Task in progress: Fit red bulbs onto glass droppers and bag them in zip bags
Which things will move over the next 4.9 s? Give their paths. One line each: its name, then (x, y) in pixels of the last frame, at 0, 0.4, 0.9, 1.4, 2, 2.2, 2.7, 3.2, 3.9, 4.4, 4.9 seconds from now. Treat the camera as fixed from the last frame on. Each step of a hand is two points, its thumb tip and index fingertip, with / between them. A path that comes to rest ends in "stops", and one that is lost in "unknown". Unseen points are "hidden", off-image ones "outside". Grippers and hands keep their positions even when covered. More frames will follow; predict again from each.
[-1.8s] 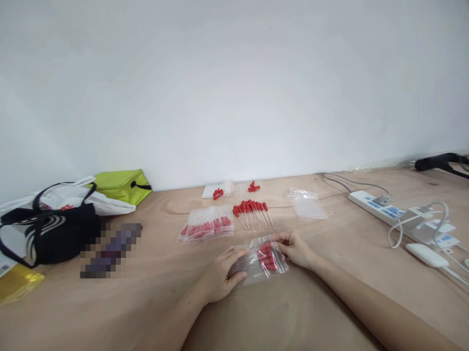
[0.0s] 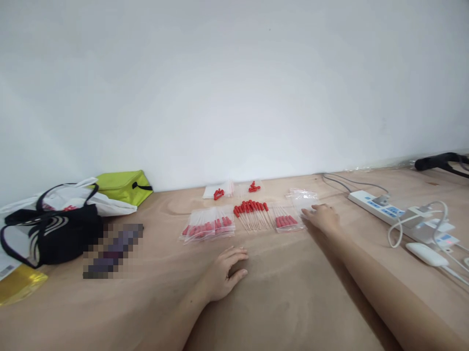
clear zip bag: (306, 204) (302, 203) (252, 263) (254, 260) (260, 265) (262, 266) (263, 266) (263, 260) stops
glass dropper with red bulb: hidden hidden hidden (268, 214) (271, 205) (294, 223) (292, 238) (273, 256) (268, 262) stops
left hand: (245, 273)/(250, 261) (245, 273)/(251, 262) (240, 262)/(246, 245) (248, 274)/(255, 259) (250, 285)/(259, 266) (246, 278)/(263, 267) (250, 284)/(257, 263) (250, 281)/(257, 258) (246, 279)/(253, 262) stops
right hand: (306, 211)/(309, 210) (307, 206)/(309, 210) (257, 243)/(255, 249) (280, 220)/(280, 221) (276, 218)/(275, 204) (287, 225)/(299, 206) (287, 235)/(295, 222) (281, 257)/(277, 255) (280, 269)/(279, 268) (274, 219)/(272, 216) (264, 210)/(267, 204)

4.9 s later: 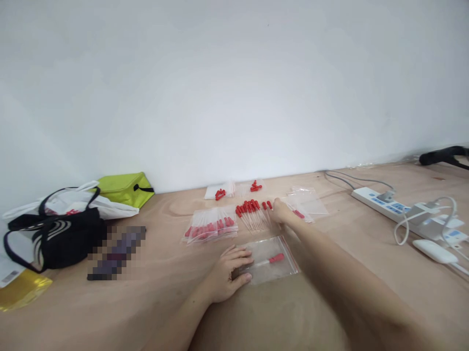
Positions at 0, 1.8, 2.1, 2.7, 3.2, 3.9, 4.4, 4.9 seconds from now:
glass dropper with red bulb: (272, 210) (268, 257) stops
glass dropper with red bulb: hidden (266, 207) (303, 225) (281, 242) (268, 251) stops
glass dropper with red bulb: hidden hidden hidden hidden hidden (266, 208) (279, 218) (299, 235)
left hand: (250, 278)/(256, 262) (250, 279)/(257, 263) (251, 278)/(256, 260) (250, 276)/(255, 251) (250, 276)/(256, 256) (250, 279)/(258, 263) stops
right hand: (266, 209)/(268, 203) (265, 210)/(264, 203) (301, 219)/(308, 207) (290, 235)/(288, 233) (282, 241)/(283, 247) (268, 214)/(269, 205) unknown

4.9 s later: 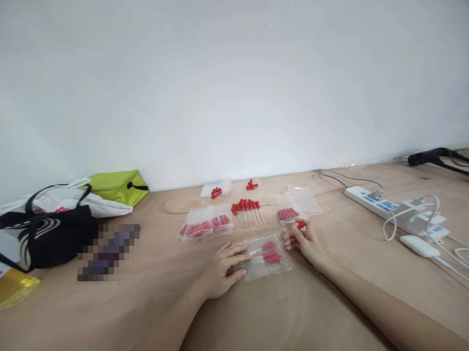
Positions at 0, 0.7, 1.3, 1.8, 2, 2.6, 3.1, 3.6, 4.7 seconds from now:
glass dropper with red bulb: (293, 232) (267, 251) (263, 250) (263, 250) (263, 250) (263, 250) (263, 250) hidden hidden
glass dropper with red bulb: hidden hidden hidden (260, 209) (271, 201) (297, 227) (288, 234) (270, 246) hidden
left hand: (245, 273)/(253, 258) (245, 272)/(250, 249) (245, 273)/(254, 257) (246, 275)/(252, 254) stops
right hand: (292, 225)/(296, 223) (277, 251)/(283, 250) (281, 246)/(277, 251) (261, 211)/(260, 206) (271, 208)/(270, 198) (294, 223)/(303, 218) (292, 228)/(295, 227) (274, 241)/(278, 242) (271, 241)/(278, 237)

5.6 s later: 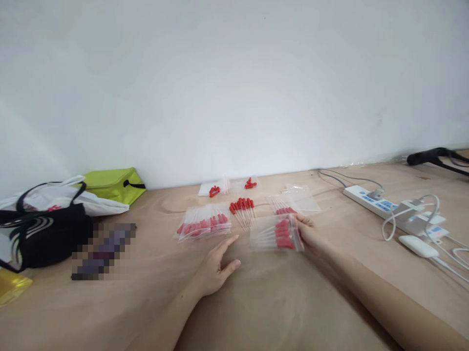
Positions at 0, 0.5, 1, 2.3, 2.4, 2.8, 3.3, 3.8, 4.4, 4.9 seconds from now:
clear zip bag: (276, 234) (287, 207) stops
clear zip bag: (303, 200) (303, 200) hidden (250, 257) (249, 257) (250, 257) (252, 257) (251, 256) (252, 255) (254, 249)
glass dropper with red bulb: hidden hidden hidden (254, 207) (255, 205) (291, 232) (283, 229) (266, 252) (256, 256) (258, 256)
left hand: (236, 261)/(239, 238) (238, 267)/(243, 245) (239, 269)/(245, 255) (240, 278)/(246, 259) (241, 278)/(246, 259) (241, 278)/(246, 261) (241, 276)/(247, 256) (240, 276)/(246, 252) (239, 272)/(246, 255) (237, 266)/(242, 260)
right hand: (288, 217)/(284, 221) (310, 216)/(309, 213) unknown

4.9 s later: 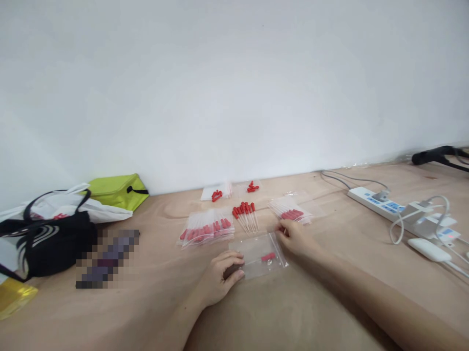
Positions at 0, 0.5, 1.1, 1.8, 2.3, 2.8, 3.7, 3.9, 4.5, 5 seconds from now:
glass dropper with red bulb: hidden (254, 211) (293, 230) (263, 256) (263, 258) (263, 258) hidden hidden hidden hidden
glass dropper with red bulb: hidden hidden hidden hidden hidden (258, 212) (279, 241) (273, 247) (262, 256) (259, 251)
left hand: (242, 271)/(247, 266) (241, 274)/(250, 267) (243, 274)/(250, 263) (243, 273)/(249, 257) (243, 273)/(251, 262) (243, 274)/(251, 262) (242, 272)/(249, 255) (242, 272)/(248, 254) (242, 273)/(250, 256) (241, 274)/(252, 262)
right hand: (277, 232)/(273, 235) (257, 209)/(255, 202) (291, 228)/(299, 220) (271, 253)/(280, 258) (263, 219)/(262, 218) (253, 215)/(252, 209) (283, 241)/(286, 239) (276, 250)/(275, 248) (273, 248)/(277, 255) (258, 215)/(257, 213)

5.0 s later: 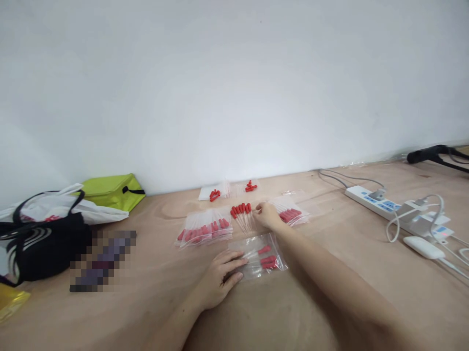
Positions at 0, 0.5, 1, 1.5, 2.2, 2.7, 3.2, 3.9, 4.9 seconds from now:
clear zip bag: (259, 256) (258, 257) (259, 255) (259, 255) (260, 258) (259, 257) (259, 256) (258, 255) (286, 211)
glass dropper with red bulb: (257, 212) (282, 214) (295, 232) (275, 246) hidden hidden hidden hidden hidden
glass dropper with red bulb: hidden hidden hidden hidden (249, 213) (291, 219) (279, 236) (255, 248) hidden
left hand: (240, 275)/(250, 263) (240, 274)/(251, 263) (240, 273)/(251, 261) (240, 272)/(250, 255) (241, 275)/(251, 263) (240, 273)/(250, 262) (240, 275)/(251, 263) (240, 275)/(251, 264) (236, 269)/(242, 252)
right hand: (257, 215)/(255, 213) (274, 214)/(279, 196) (293, 228)/(304, 222) (277, 247)/(281, 247) (248, 215)/(248, 208) (288, 214)/(293, 201) (287, 230)/(288, 228) (266, 237)/(270, 243) (301, 208)/(307, 214)

